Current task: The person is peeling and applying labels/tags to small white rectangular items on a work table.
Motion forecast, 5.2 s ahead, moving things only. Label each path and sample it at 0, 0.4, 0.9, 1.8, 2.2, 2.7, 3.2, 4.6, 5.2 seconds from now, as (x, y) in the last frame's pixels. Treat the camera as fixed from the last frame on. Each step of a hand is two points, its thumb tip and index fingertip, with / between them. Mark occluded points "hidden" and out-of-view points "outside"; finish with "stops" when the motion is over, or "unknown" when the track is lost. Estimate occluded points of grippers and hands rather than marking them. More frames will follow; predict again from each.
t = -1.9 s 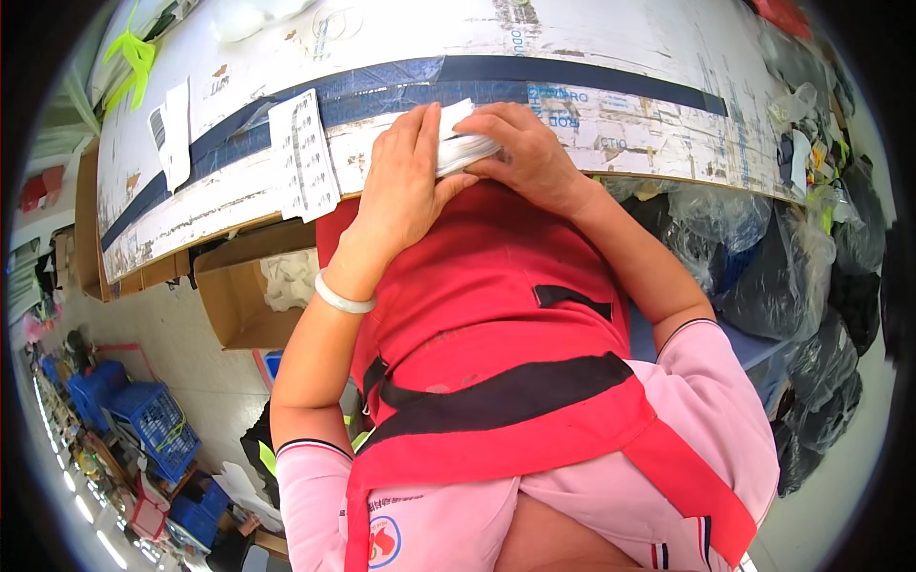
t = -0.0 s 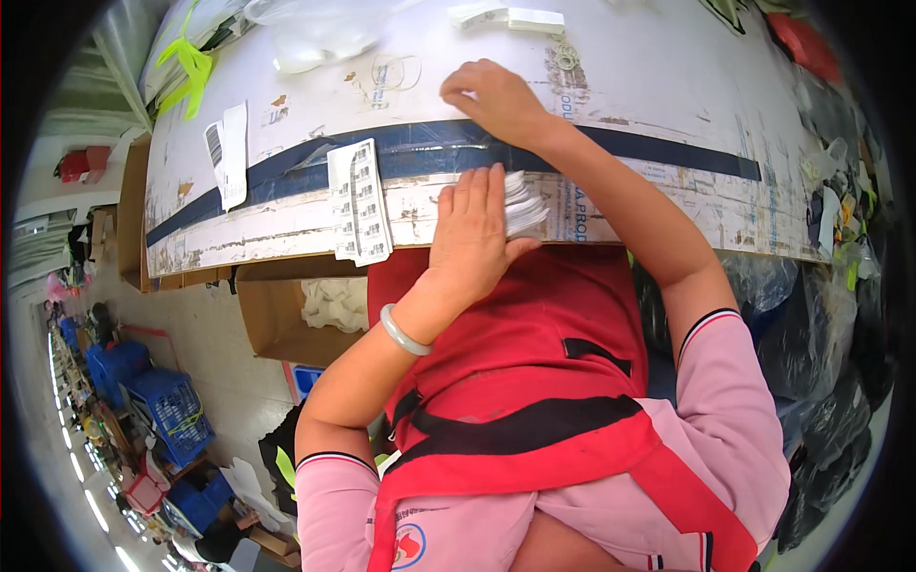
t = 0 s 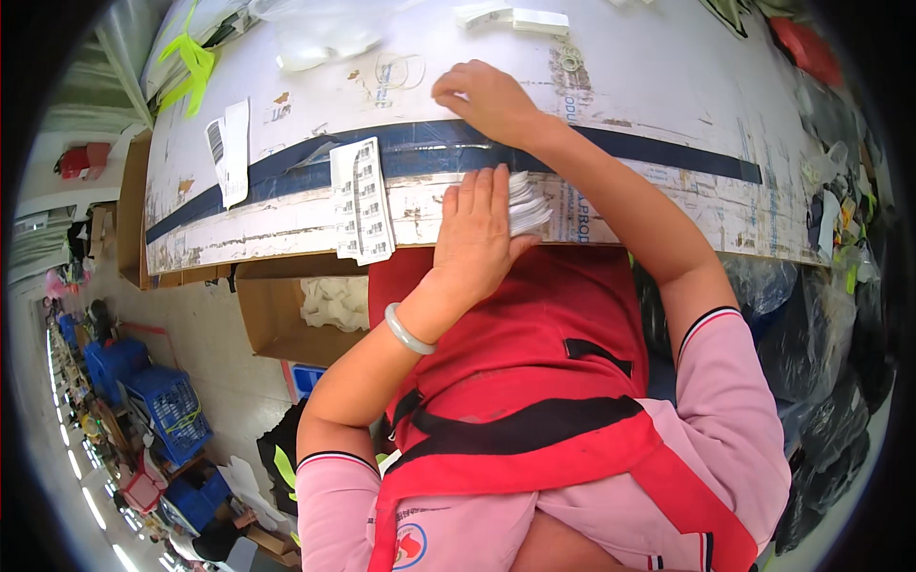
thick stack of white tags: (518, 204) (521, 204) (488, 194) (481, 203) (490, 195) (441, 198) (496, 264) (485, 190) (488, 190)
rubber band: hidden (366, 78) (522, 142) (544, 171) (464, 240) (500, 249) (508, 259) (478, 175) (475, 181)
left hand: (529, 235)/(501, 168) (531, 233)/(507, 170) (501, 218)/(490, 181) (482, 214)/(494, 194) (501, 225)/(497, 176) (427, 185)/(464, 181) (496, 294)/(513, 262) (498, 203)/(471, 152) (490, 207)/(473, 157)
right hand: (443, 98)/(440, 95) (375, 90)/(366, 88) (521, 138)/(523, 138) (597, 135)/(585, 140) (487, 249)/(472, 235) (525, 279)/(520, 278) (500, 229)/(495, 235) (495, 187)/(501, 182) (492, 221)/(494, 227)

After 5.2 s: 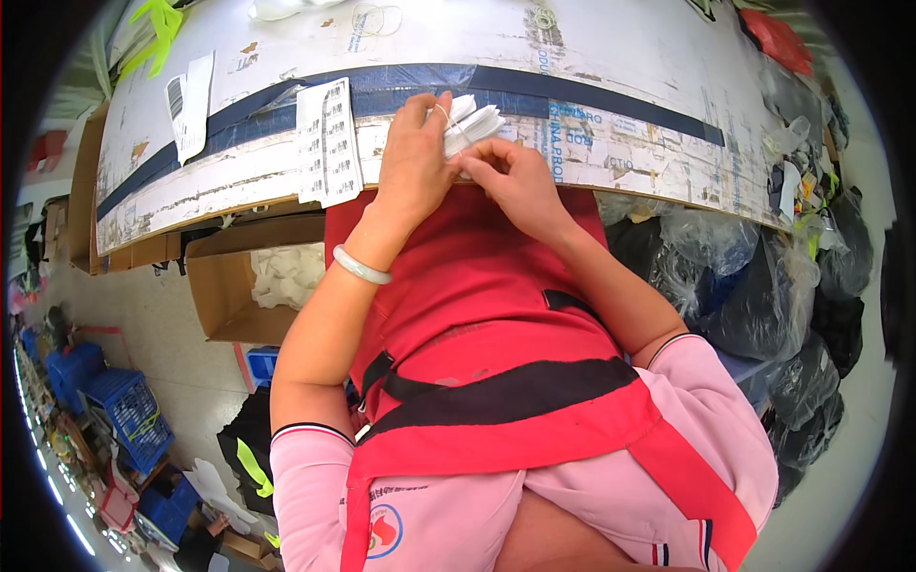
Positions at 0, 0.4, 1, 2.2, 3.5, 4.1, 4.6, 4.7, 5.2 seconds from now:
thick stack of white tags: (465, 126) (453, 129) (454, 143) outside outside hidden hidden hidden hidden
rubber band: (449, 122) (447, 125) (450, 145) hidden hidden hidden hidden hidden hidden
slim stack of white tags: outside outside outside outside outside (461, 112) (448, 128) (462, 140) (448, 151)
left hand: (463, 150)/(448, 99) (450, 146)/(442, 101) (418, 134)/(401, 97) (433, 151)/(439, 128) (450, 146)/(460, 132) (449, 123)/(446, 106) (418, 140)/(459, 129) (429, 151)/(470, 140) (441, 153)/(452, 138)
right hand: (467, 159)/(467, 167) (462, 140)/(467, 137) (476, 169)/(434, 118) outside outside (474, 123)/(466, 88) (477, 137)/(465, 91) (478, 139)/(459, 100) (476, 130)/(474, 113)

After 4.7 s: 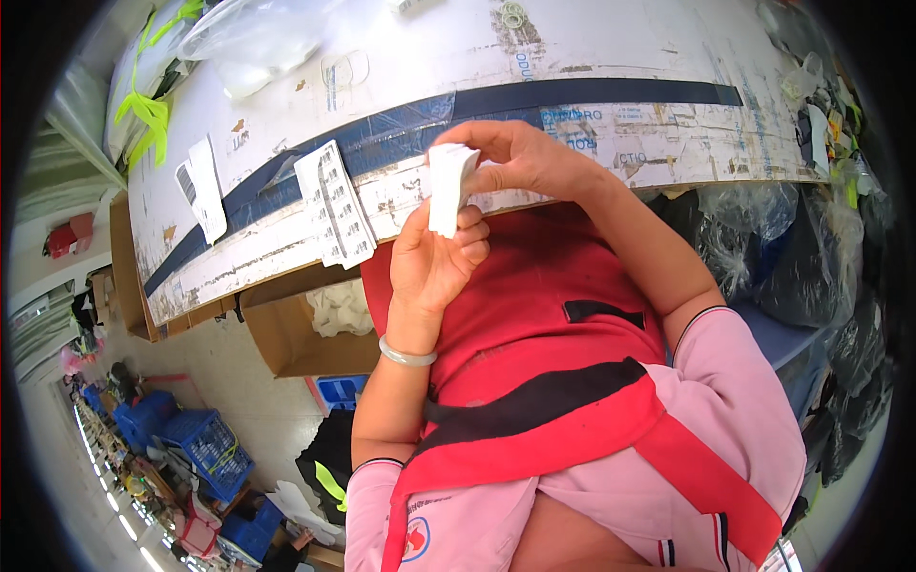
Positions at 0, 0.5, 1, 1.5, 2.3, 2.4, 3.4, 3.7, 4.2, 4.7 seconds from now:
slim stack of white tags: (449, 186) (444, 193) (444, 185) (445, 185) (444, 187) (442, 184) (417, 169) stops
left hand: (422, 201)/(459, 180) (437, 197)/(447, 175) (431, 193)/(448, 178) (431, 192)/(448, 170) (432, 184)/(449, 167) (430, 183)/(449, 163) (402, 176)/(413, 152) (402, 177)/(414, 156) stops
right hand: (463, 182)/(436, 143) (463, 167)/(459, 147) (465, 171)/(469, 164) (466, 183)/(465, 175) (472, 187)/(476, 185) (471, 185)/(474, 179) (402, 70)/(398, 66) (419, 60)/(404, 55) (483, 36)/(458, 21) (480, 50)/(475, 48)

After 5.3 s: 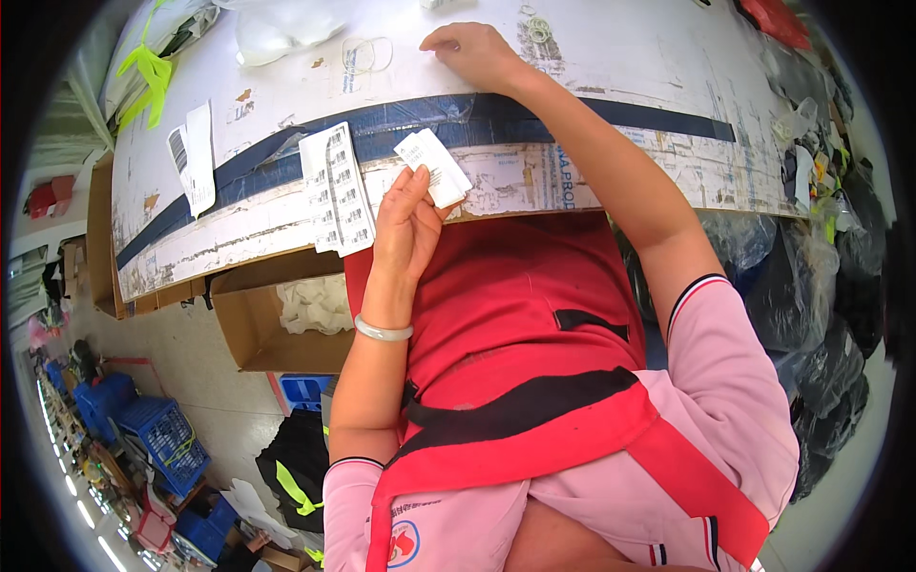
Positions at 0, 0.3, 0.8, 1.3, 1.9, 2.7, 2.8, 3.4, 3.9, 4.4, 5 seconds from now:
slim stack of white tags: (434, 167) (440, 165) (475, 177) (475, 177) (481, 179) (478, 184) (478, 185) (475, 187) (462, 209) (470, 237) (476, 257)
left hand: (419, 171)/(431, 150) (429, 170)/(437, 149) (469, 196)/(455, 153) (466, 203)/(457, 166) (468, 203)/(458, 172) (474, 206)/(462, 170) (474, 205)/(462, 170) (467, 202)/(461, 174) (402, 181)/(451, 192) (456, 244)/(467, 221) (466, 267)/(477, 239)
right hand: (436, 49)/(428, 44) (454, 160)/(453, 142) (496, 181)/(491, 159) (483, 188)/(477, 143) (535, 120)/(494, 99) (525, 118)/(487, 100) (522, 120)/(484, 101) (489, 194)/(480, 168) (492, 203)/(475, 188) (498, 218)/(483, 220) (505, 243)/(489, 244)

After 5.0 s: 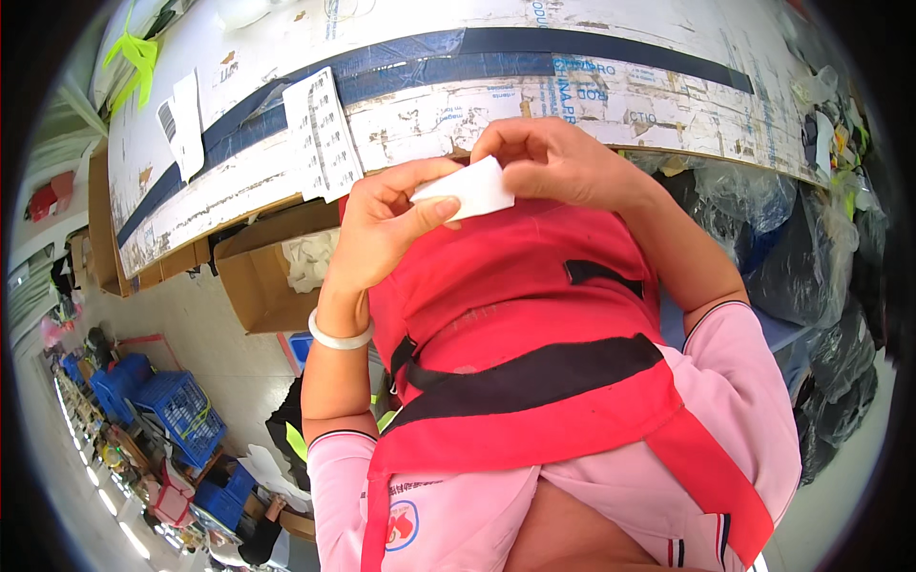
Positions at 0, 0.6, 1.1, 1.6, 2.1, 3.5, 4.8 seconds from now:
slim stack of white tags: (465, 192) (489, 196) (473, 186) (463, 135) (473, 148) (459, 133) (459, 136)
left hand: (454, 203)/(467, 174) (437, 207)/(478, 184) (468, 205)/(475, 189) (453, 158)/(446, 126) (429, 172)/(440, 144) (440, 158)/(442, 102) (420, 156)/(421, 109)
right hand: (494, 173)/(480, 178) (536, 147)/(477, 172) (491, 173)/(491, 175) (498, 140)/(488, 109) (518, 141)/(500, 128) (496, 149)/(485, 101) (507, 145)/(498, 100)

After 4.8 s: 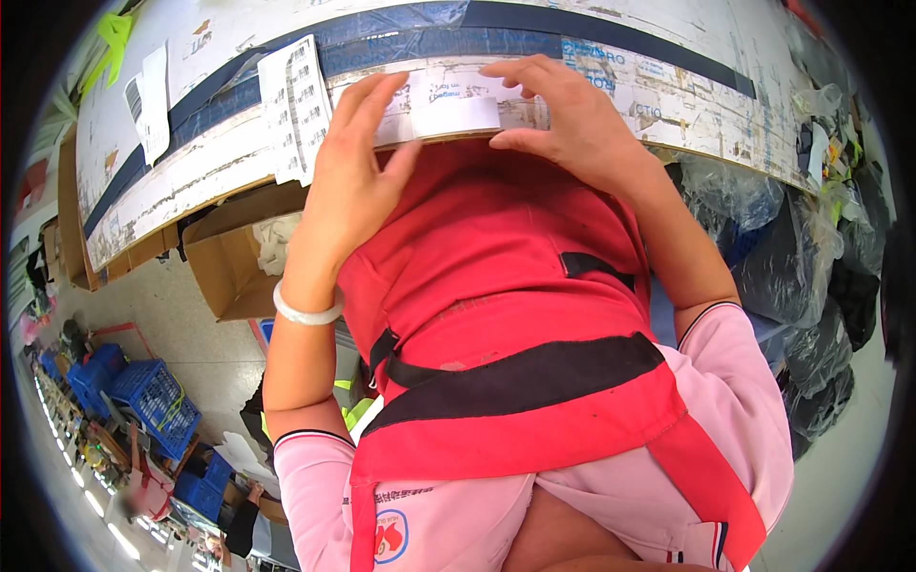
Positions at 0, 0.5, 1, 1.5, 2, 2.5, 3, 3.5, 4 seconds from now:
strip of barcode labels: (275, 122) (275, 122) (275, 122) (275, 122) (270, 118) (238, 144) (342, 210) (397, 256) (412, 229)
small barcode sticker: hidden hidden hidden hidden hidden hidden hidden (372, 224) (392, 212)
left hand: (409, 136)/(414, 83) (386, 144)/(397, 137) (391, 138)/(402, 132) (380, 163)/(379, 145) (257, 170)/(248, 165) (241, 196)/(235, 193) (359, 261)/(334, 223) (396, 243)/(383, 196) (414, 228)/(403, 186)
right hand: (506, 128)/(499, 79) (535, 119)/(519, 112) (521, 116)/(505, 111) (519, 96)/(506, 90) (432, 139)/(422, 131) (388, 217)/(374, 210) (391, 211)/(389, 210) (407, 227)/(406, 224) (428, 210)/(428, 202)

